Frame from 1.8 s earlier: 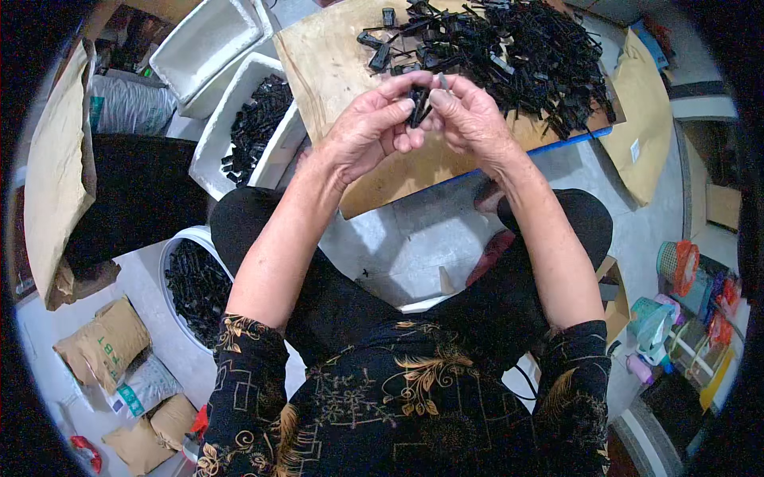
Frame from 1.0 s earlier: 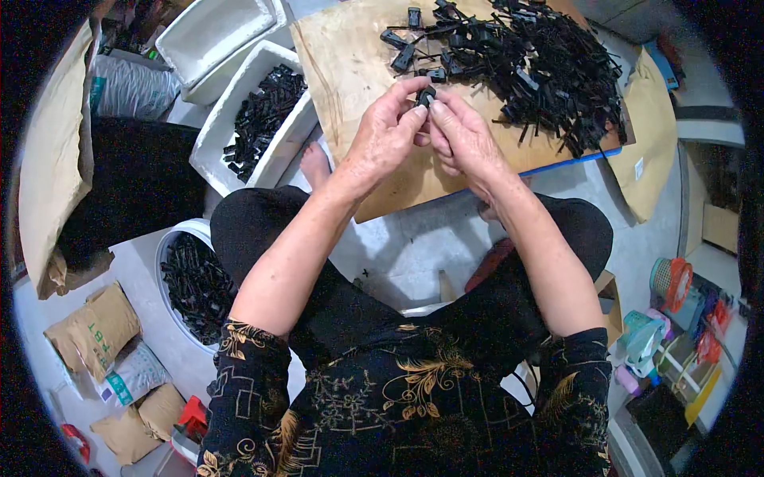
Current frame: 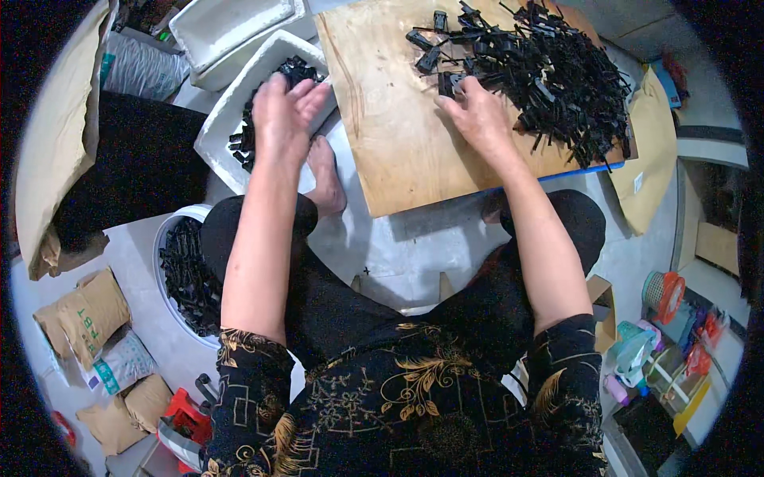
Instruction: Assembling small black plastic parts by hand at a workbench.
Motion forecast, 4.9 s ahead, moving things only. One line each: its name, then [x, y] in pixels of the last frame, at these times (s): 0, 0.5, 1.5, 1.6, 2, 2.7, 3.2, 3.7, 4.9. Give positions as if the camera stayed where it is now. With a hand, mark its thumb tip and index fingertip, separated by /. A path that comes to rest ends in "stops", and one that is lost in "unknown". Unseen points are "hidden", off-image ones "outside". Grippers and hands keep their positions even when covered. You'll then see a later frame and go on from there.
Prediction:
small black plastic part: [446, 85] [436, 107] [447, 115] [443, 111] [434, 104] [440, 94] [481, 119] [461, 117] [377, 102]
thin metal blade tool: hidden hidden [468, 121] [456, 122] [440, 109] [455, 100] [508, 105] [476, 101] [390, 101]
left hand: [278, 77]/[280, 81] [399, 86]/[408, 99] [451, 127]/[450, 103] [449, 127]/[448, 100] [438, 118]/[440, 92] [441, 105]/[441, 76] [476, 116]/[481, 97] [467, 131]/[469, 104] [386, 115]/[379, 93]
right hand: [446, 100]/[463, 95] [450, 121]/[456, 109] [472, 127]/[466, 114] [462, 122]/[449, 114] [443, 109]/[430, 97] [457, 105]/[443, 101] [492, 109]/[486, 111] [474, 102]/[467, 122] [388, 108]/[386, 117]

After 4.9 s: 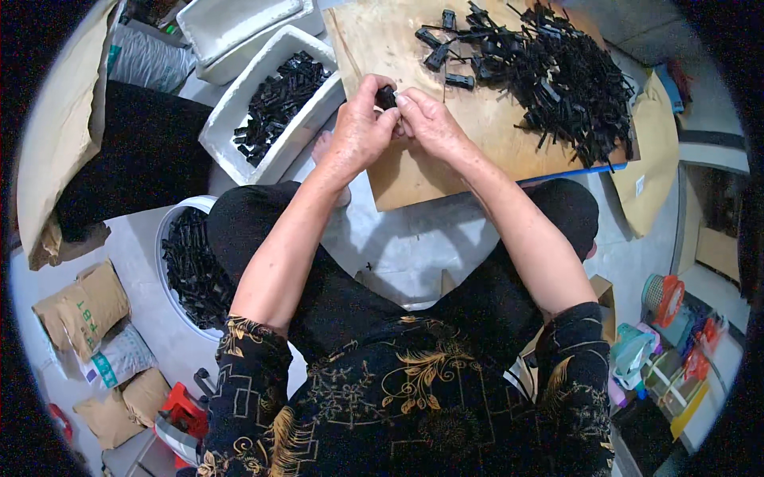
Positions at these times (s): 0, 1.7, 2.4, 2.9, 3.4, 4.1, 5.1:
small black plastic part: [460, 81] [486, 114] [461, 95] [437, 75] [470, 93] [475, 122] [390, 93]
thin metal blade tool: [398, 97] hidden [463, 98] [465, 97] [522, 100] [504, 102] hidden
left hand: [394, 110]/[388, 88] [485, 119]/[485, 107] [460, 109]/[465, 87] [441, 92]/[440, 64] [472, 95]/[473, 74] [478, 127]/[488, 102] [401, 100]/[389, 82]
right hand: [396, 103]/[393, 112] [509, 118]/[513, 90] [469, 101]/[457, 93] [461, 96]/[454, 95] [507, 106]/[497, 103] [486, 111]/[486, 116] [419, 86]/[413, 99]

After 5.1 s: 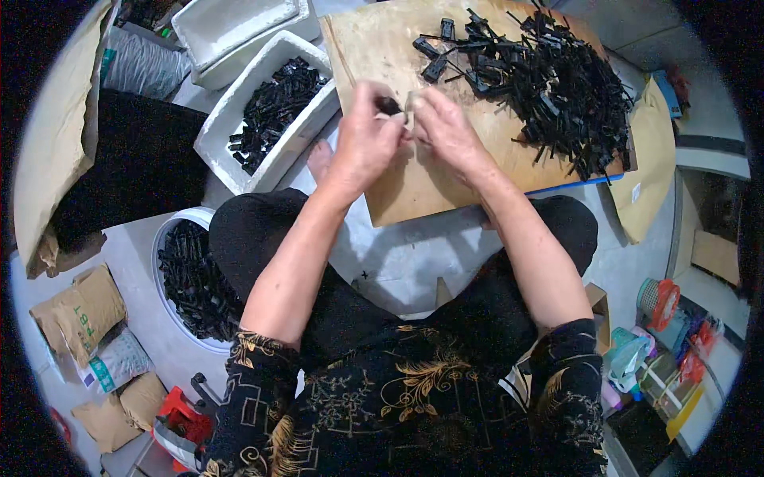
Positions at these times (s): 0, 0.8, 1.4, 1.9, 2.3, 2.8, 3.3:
small black plastic part: [434, 68] [434, 68] [434, 68] [434, 68] [450, 86] [471, 114] [462, 224]
left hand: [399, 115]/[387, 96] [408, 123]/[395, 101] [400, 114]/[387, 95] [325, 78]/[299, 80] [395, 98]/[369, 77] [462, 158]/[448, 90] [467, 238]/[470, 208]
right hand: [417, 100]/[410, 112] [411, 116]/[407, 126] [405, 114]/[403, 120] [427, 94]/[427, 81] [455, 74]/[444, 60] [476, 110]/[475, 119] [480, 226]/[464, 218]

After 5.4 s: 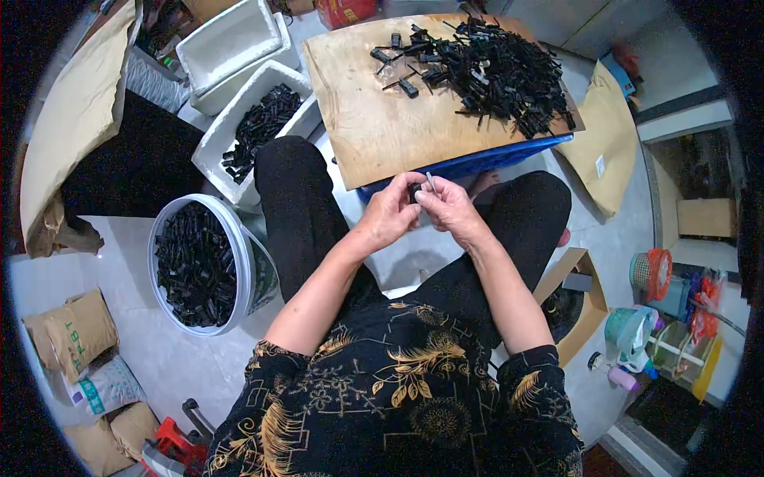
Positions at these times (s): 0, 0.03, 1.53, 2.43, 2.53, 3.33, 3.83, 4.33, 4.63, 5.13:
small black plastic part: [408, 88] [408, 88] [409, 91] [412, 191] [410, 196] [406, 172] [407, 163] [404, 165] [415, 182] [404, 176]
thin metal blade tool: [430, 182] [428, 182] hidden hidden hidden [414, 179] [412, 170] [439, 160] [432, 168] [414, 181]
left hand: [420, 207]/[424, 184] [419, 206]/[422, 183] [324, 88]/[333, 94] [405, 177]/[429, 177] [405, 180]/[426, 180] [414, 187]/[413, 169] [406, 174]/[407, 156] [398, 168]/[400, 153] [410, 183]/[415, 166] [412, 191]/[411, 171]
right hand: [419, 192]/[422, 197] [418, 192]/[421, 198] [420, 104]/[429, 98] [443, 197]/[429, 175] [440, 195]/[424, 177] [416, 182]/[410, 177] [414, 171]/[408, 168] [430, 164]/[424, 167] [423, 174]/[422, 178] [415, 181]/[413, 194]

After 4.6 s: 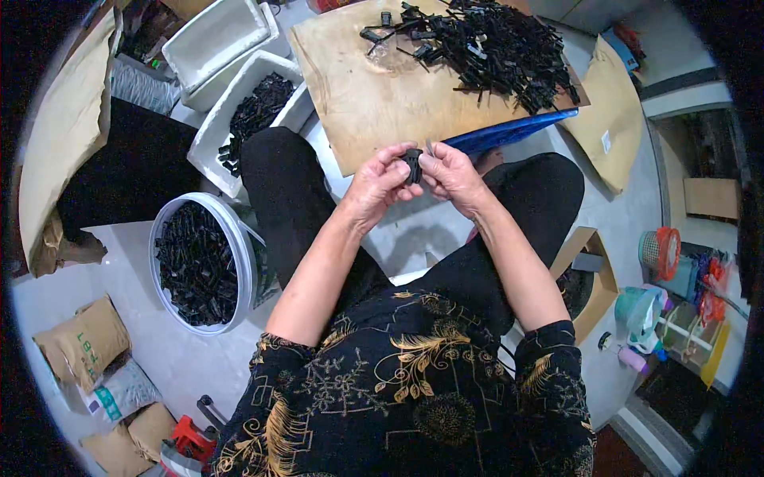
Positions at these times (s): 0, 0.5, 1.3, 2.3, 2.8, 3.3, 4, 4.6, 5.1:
small black plastic part: [412, 166] [402, 163] [383, 150] hidden hidden hidden hidden hidden hidden
small black plastic part: [423, 51] [423, 51] [423, 51] [394, 156] [422, 170] [411, 159] [410, 156] [391, 146] [410, 166]
thin metal blade tool: [431, 149] [412, 164] hidden [419, 151] [431, 161] [423, 160] [412, 159] [420, 155] [432, 150]
left hand: [408, 167]/[413, 148] [412, 174]/[409, 154] [396, 150]/[391, 146] [405, 156]/[402, 144] [422, 184]/[427, 156] [410, 168]/[410, 151] [409, 169]/[410, 151] [393, 151]/[389, 131] [406, 163]/[412, 146]
right hand: [422, 156]/[421, 161] [414, 164]/[413, 178] [409, 125]/[415, 131] [414, 162]/[412, 164] [418, 173]/[420, 167] [425, 159]/[415, 162] [414, 159]/[406, 155] [416, 157]/[413, 154] [420, 156]/[419, 159]

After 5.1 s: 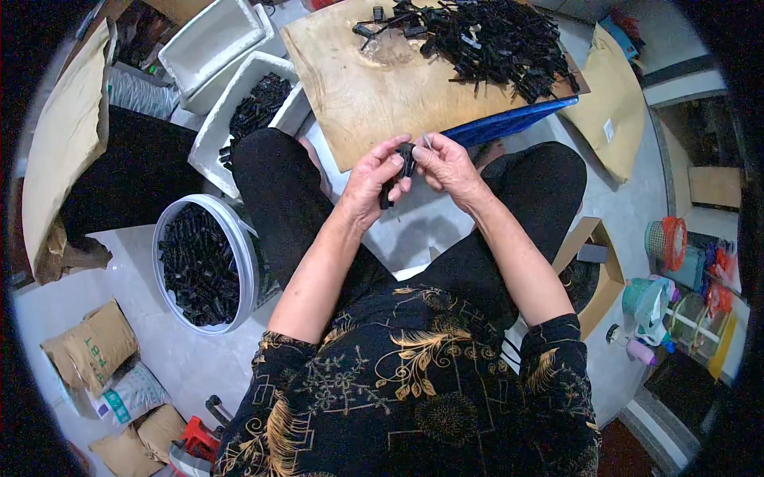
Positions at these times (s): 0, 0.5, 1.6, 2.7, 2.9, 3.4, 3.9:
small black plastic part: [364, 31] [364, 31] [364, 31] [364, 41] [358, 73] [399, 146] [405, 162]
thin metal blade tool: [427, 142] [421, 150] [401, 161] hidden hidden hidden hidden
left hand: [401, 156]/[408, 139] [416, 181]/[417, 152] [400, 166]/[391, 150] [327, 76]/[321, 75] [368, 87]/[358, 79] [397, 150]/[401, 137] [410, 169]/[403, 150]
right hand: [415, 148]/[415, 152] [408, 158]/[410, 165] [402, 161]/[400, 170] [378, 50]/[380, 45] [378, 87]/[383, 90] [414, 165]/[413, 159] [419, 159]/[409, 155]

